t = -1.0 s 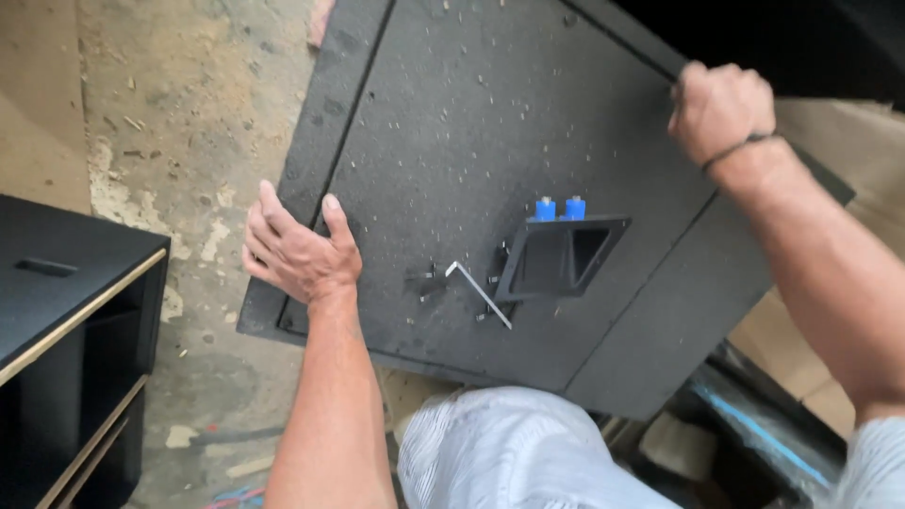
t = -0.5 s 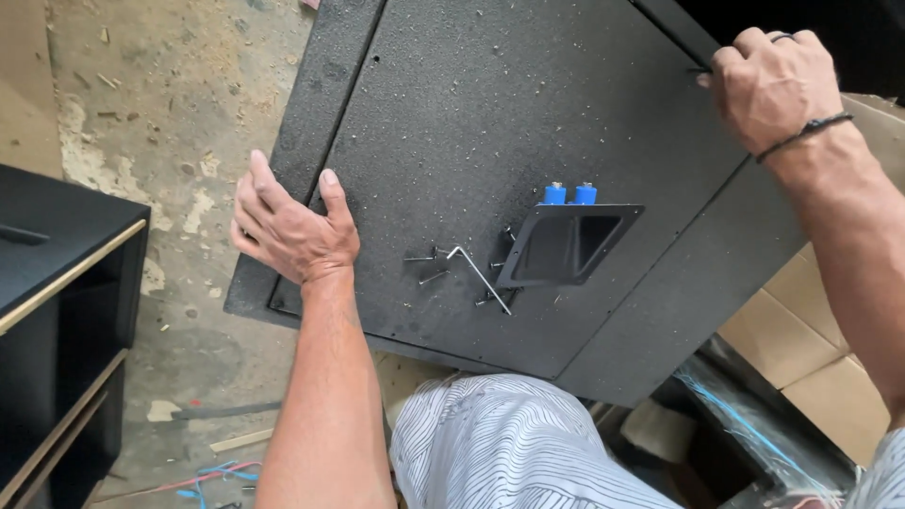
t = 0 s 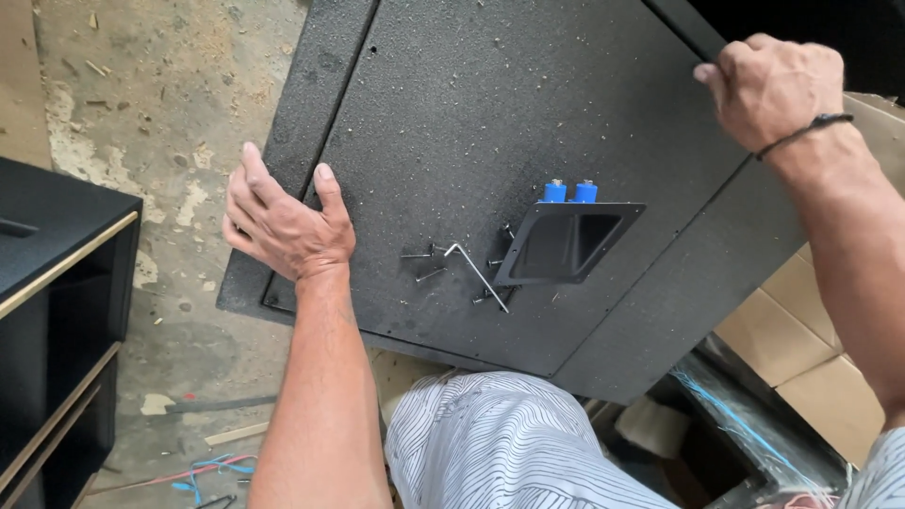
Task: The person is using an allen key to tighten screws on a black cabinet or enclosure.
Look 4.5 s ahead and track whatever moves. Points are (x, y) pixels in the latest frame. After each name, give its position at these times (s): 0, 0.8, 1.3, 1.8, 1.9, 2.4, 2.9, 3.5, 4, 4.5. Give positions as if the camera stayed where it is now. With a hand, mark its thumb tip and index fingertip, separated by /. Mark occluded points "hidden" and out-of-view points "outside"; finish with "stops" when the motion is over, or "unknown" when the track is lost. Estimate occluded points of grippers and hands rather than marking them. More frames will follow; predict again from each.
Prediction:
silver allen key: (479, 274) (479, 274) (608, 196) (774, 95) (773, 88) (732, 155) (717, 144) (696, 130) (731, 111) (753, 99)
black screw: hidden hidden (724, 67) (724, 67) (724, 67) (723, 69) (718, 66) (723, 64) (710, 73) (702, 78)
right hand: (700, 63)/(735, 80) (668, 78)/(716, 93) (460, 270)/(456, 263) (770, 97)/(774, 78) (779, 83)/(785, 86) (740, 67)/(745, 82) (727, 75)/(738, 89) (666, 168)/(690, 174) unknown

